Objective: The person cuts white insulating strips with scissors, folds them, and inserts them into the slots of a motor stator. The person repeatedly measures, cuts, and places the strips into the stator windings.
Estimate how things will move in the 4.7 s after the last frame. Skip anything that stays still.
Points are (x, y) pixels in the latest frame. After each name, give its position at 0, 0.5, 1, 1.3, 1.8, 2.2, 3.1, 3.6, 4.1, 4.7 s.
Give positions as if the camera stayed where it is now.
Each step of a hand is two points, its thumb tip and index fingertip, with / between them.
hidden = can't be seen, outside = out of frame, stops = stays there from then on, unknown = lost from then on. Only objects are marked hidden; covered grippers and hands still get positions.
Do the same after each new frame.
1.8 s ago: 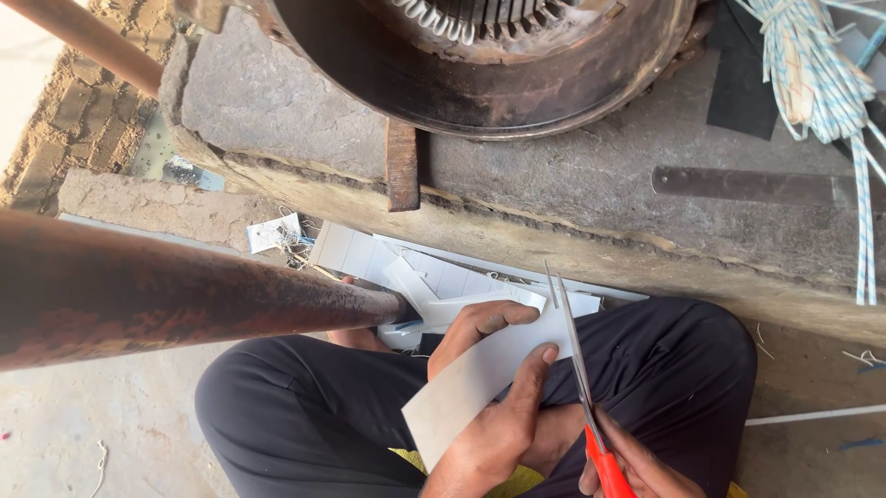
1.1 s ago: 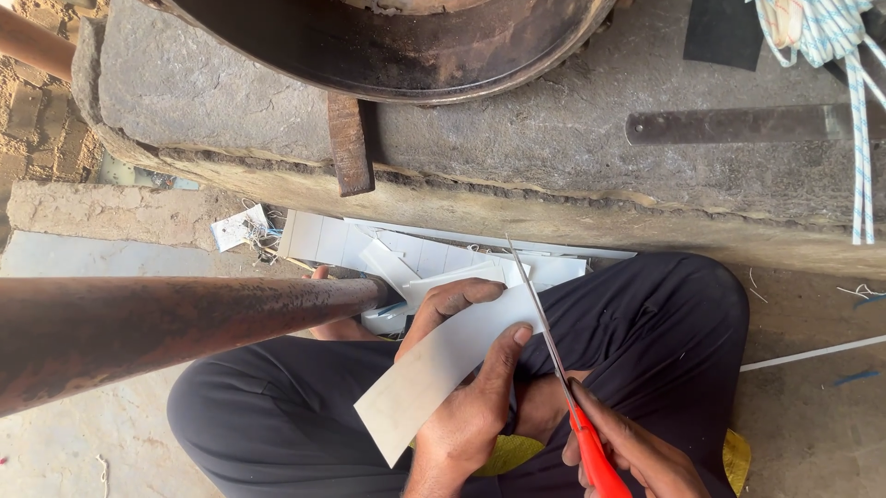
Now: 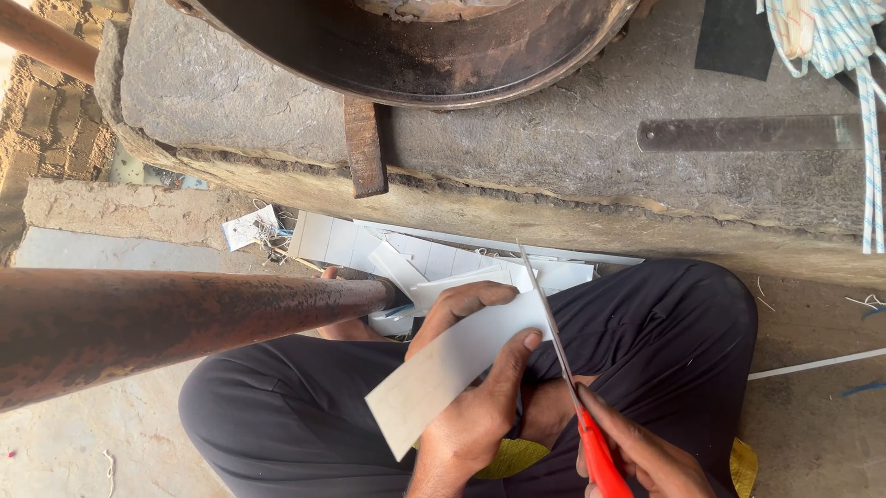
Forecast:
red-handled scissors: (569, 383) (571, 379) (574, 374) (581, 377) (584, 377) (582, 380) (573, 379) (580, 373) (581, 362) (581, 365)
white insulating strip: (451, 364) (456, 361) (453, 349) (454, 352) (453, 350) (450, 354) (450, 355) (453, 353) (465, 348) (463, 349)
left hand: (533, 337)/(505, 298) (536, 336)/(512, 299) (529, 321)/(504, 287) (522, 319)/(497, 284) (520, 319)/(492, 283) (521, 324)/(493, 285) (525, 332)/(500, 293) (522, 330)/(497, 291) (530, 342)/(504, 295) (530, 338)/(507, 295)
right hand: (591, 479)/(587, 392) (591, 465)/(584, 378) (606, 444)/(588, 377) (618, 450)/(591, 386) (613, 458)/(590, 384) (608, 474)/(587, 384) (601, 454)/(584, 386) (627, 431)/(596, 383) (601, 449)/(590, 369) (599, 446)/(593, 371)

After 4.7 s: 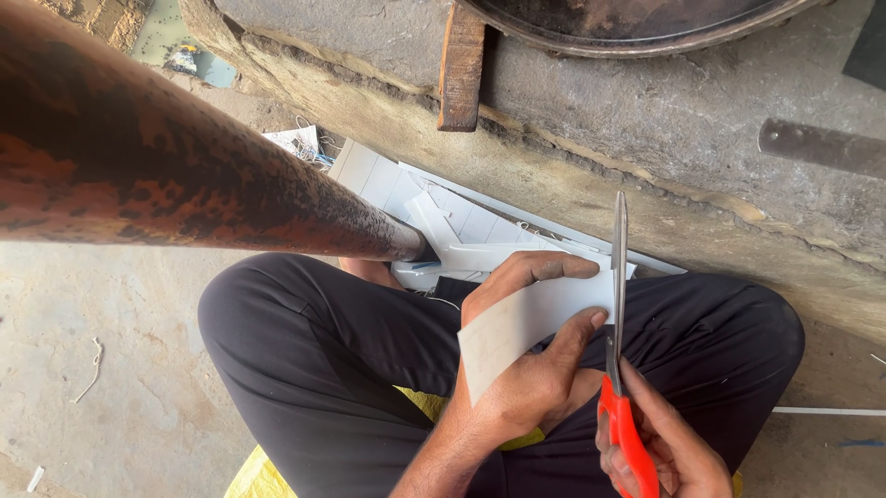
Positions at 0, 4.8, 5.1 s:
red-handled scissors: (613, 362) outside outside
white insulating strip: (523, 318) hidden (613, 435)
left hand: (600, 323)/(587, 272) (612, 347)/(621, 326) (616, 399)/(622, 377)

